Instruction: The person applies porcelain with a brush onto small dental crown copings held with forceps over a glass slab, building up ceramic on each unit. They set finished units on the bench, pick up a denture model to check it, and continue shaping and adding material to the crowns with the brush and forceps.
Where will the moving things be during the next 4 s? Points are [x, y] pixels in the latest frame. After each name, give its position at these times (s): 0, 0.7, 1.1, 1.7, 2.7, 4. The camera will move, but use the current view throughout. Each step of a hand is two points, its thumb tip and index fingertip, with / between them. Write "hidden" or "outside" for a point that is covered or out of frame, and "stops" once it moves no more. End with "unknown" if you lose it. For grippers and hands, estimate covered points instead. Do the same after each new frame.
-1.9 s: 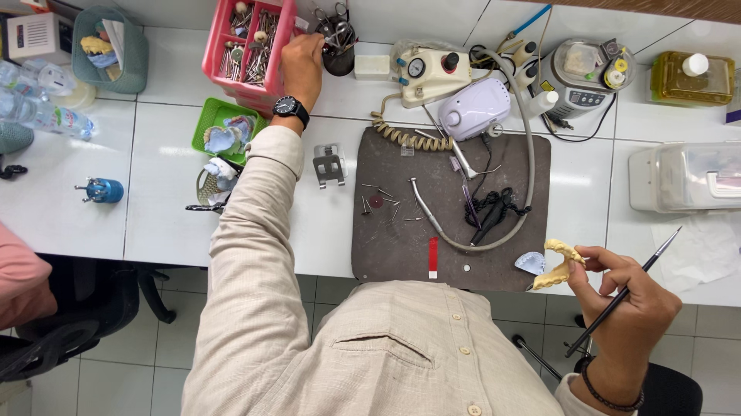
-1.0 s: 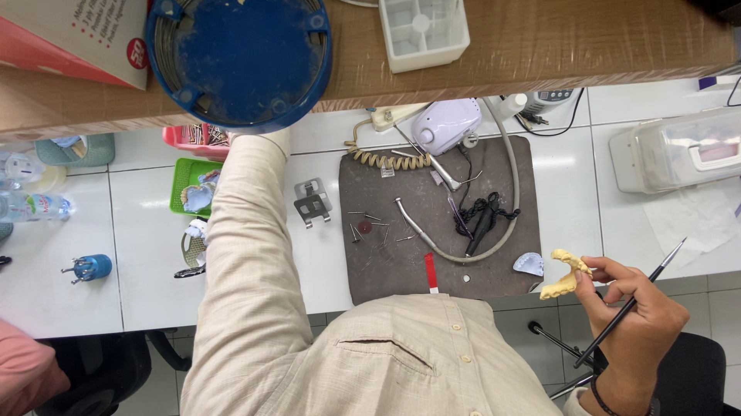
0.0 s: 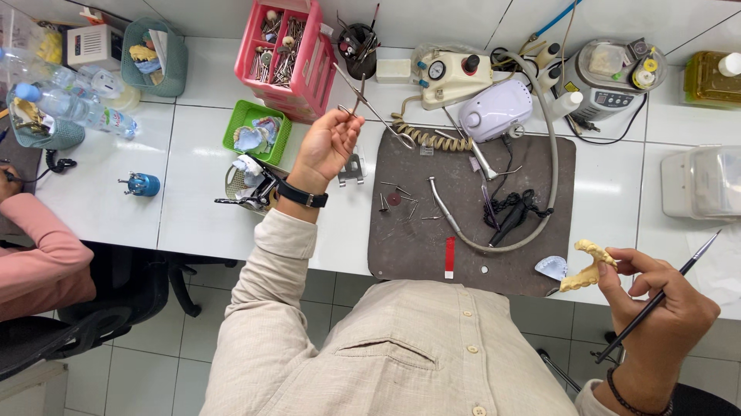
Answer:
yellow dental arch model: [594, 262] [613, 281] [613, 272] [610, 263] [503, 232] [504, 195]
thin black brush: [658, 298] [673, 322] [669, 314] [667, 303] [583, 248] [562, 211]
steel ring-handled forceps: [359, 97] [324, 9] hidden hidden [457, 329] hidden
left hand: [342, 112]/[348, 115] outside [358, 4]/outside outside [418, 310]/[413, 313] unknown
right hand: [602, 257]/[626, 289] [625, 282]/[643, 311] [626, 274]/[638, 304] [623, 266]/[636, 292] [516, 229]/[553, 259] [511, 193]/[536, 213]

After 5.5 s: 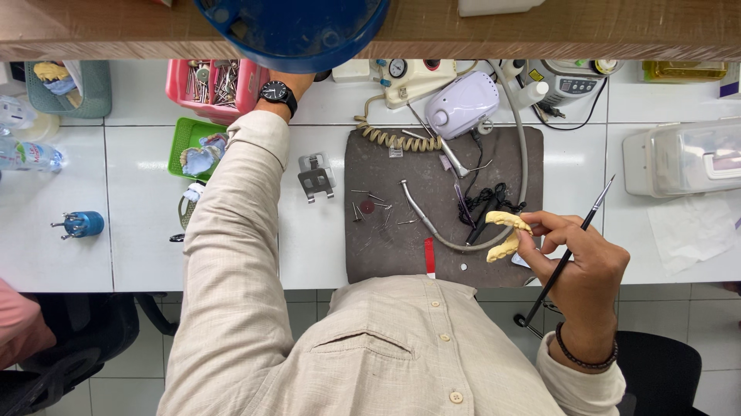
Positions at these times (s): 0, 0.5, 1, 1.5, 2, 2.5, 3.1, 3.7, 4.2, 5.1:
yellow dental arch model: [511, 230] [513, 232] [524, 240] [535, 245] [513, 253] [521, 267] [518, 268] [512, 279] [500, 267] [581, 288]
thin black brush: [568, 252] [573, 255] [586, 266] [598, 275] [578, 289] [589, 310] [586, 313] [594, 337] [573, 312] [672, 341]
steel ring-handled forceps: hidden hidden hidden hidden [307, 133] [356, 213] [361, 237] [384, 239] [408, 254] [492, 266]
left hand: [328, 31]/[328, 12] [335, 33]/[332, 17] [320, 28]/[322, 13] [284, 6]/outside [307, 161]/[311, 129] [352, 212]/[365, 218] [371, 243]/[372, 232] [383, 244]/[383, 232] [407, 268]/[421, 253] [493, 284]/[507, 266]
right hand: [521, 228]/[544, 248] [526, 232]/[547, 250] [537, 240]/[559, 258] [550, 246]/[572, 265] [527, 265]/[554, 285] [531, 286]/[559, 305] [529, 289]/[557, 308] [529, 304]/[562, 336] [521, 290]/[551, 312] [617, 312]/[647, 340]

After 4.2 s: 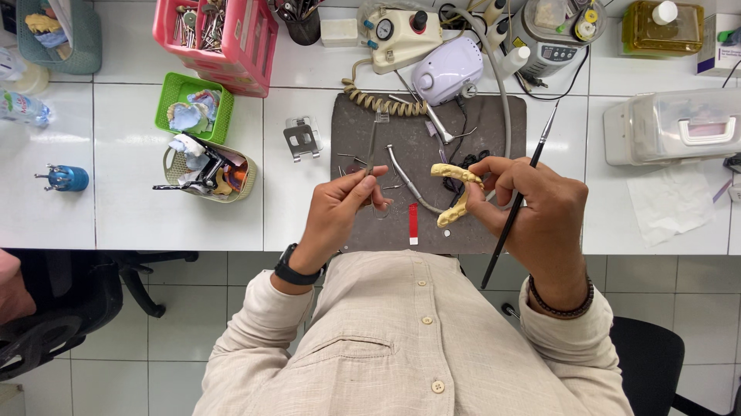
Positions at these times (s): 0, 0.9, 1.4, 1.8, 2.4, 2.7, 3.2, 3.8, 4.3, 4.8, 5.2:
yellow dental arch model: [462, 186] [543, 214] outside outside outside outside outside outside stops
thin black brush: [520, 196] [619, 238] outside outside outside outside outside outside outside outside outside
steel ring-handled forceps: [372, 168] [453, 179] outside outside outside outside outside outside outside outside outside
left hand: [369, 181]/[385, 169] [453, 196]/[467, 181] outside outside outside outside outside outside outside outside outside
right hand: [472, 182]/[499, 198] [569, 215]/[595, 237] outside outside outside outside outside outside outside outside outside

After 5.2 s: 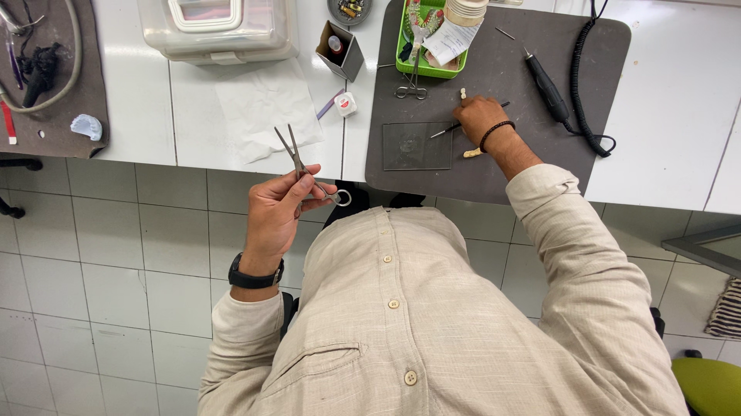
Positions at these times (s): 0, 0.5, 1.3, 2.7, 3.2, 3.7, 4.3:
steel ring-handled forceps: [301, 170] [354, 181] [360, 217] outside outside outside [94, 230]
left hand: [307, 179]/[320, 180] [352, 189]/[365, 179] [352, 232]/[363, 224] [24, 351]/[32, 346] [15, 338]/[22, 336] [22, 329]/[28, 330] [85, 247]/[94, 230]
right hand: [463, 118]/[458, 115] [412, 144]/[411, 126] [383, 224]/[381, 207] outside outside outside [131, 240]/[111, 224]

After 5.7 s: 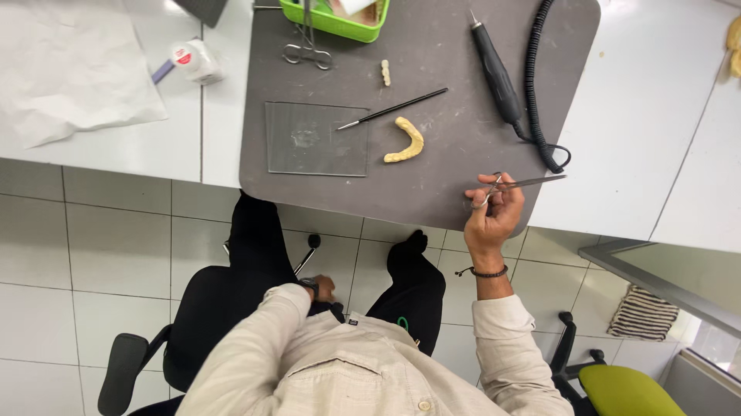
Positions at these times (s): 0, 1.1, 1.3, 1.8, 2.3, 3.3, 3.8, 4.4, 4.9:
steel ring-handled forceps: [515, 185] [504, 182] [516, 270] [427, 349] [437, 309] [479, 153] [489, 159] [491, 173] [494, 173]
black office chair: [214, 324] [178, 353] [182, 346] [285, 313] [298, 260] [287, 238] stops
left hand: [345, 294]/[339, 278] [154, 334]/[105, 350] [165, 311]/[114, 326] [188, 291]/[145, 292] [166, 267]/[154, 275] [113, 149]/[131, 124] [118, 170]/[134, 146] stops
right hand: [480, 184]/[507, 167] [481, 176]/[515, 167] [495, 248]/[521, 247] [430, 335]/[442, 348] [430, 298]/[442, 303] [456, 157]/[478, 145] [455, 173]/[474, 164] [455, 187]/[476, 172] [455, 187]/[477, 177]

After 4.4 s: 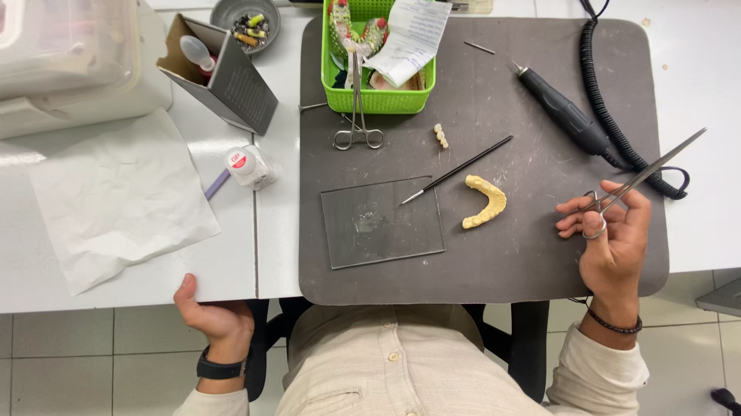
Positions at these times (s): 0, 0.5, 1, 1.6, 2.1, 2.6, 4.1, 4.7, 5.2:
steel ring-handled forceps: [633, 183] [634, 183] [622, 174] [568, 169] [548, 195] hidden [550, 202] stops
small dental crown coping: hidden hidden hidden hidden hidden hidden [491, 194] [406, 267] [407, 313]
left hand: [187, 278]/[208, 246] [188, 280]/[205, 247] [191, 272]/[207, 242] [358, 369]/[371, 342] [392, 398]/[419, 341] [388, 375]/[408, 332] [371, 363]/[381, 324] [395, 303]/[397, 269] [400, 323]/[408, 304]
right hand: [589, 211]/[606, 189] [585, 213]/[606, 197] [582, 196]/[605, 187] [558, 204]/[575, 191] [557, 217]/[572, 181] [483, 199]/[485, 183] [487, 201]/[488, 188] [431, 289]/[421, 272] [464, 307]/[468, 287]

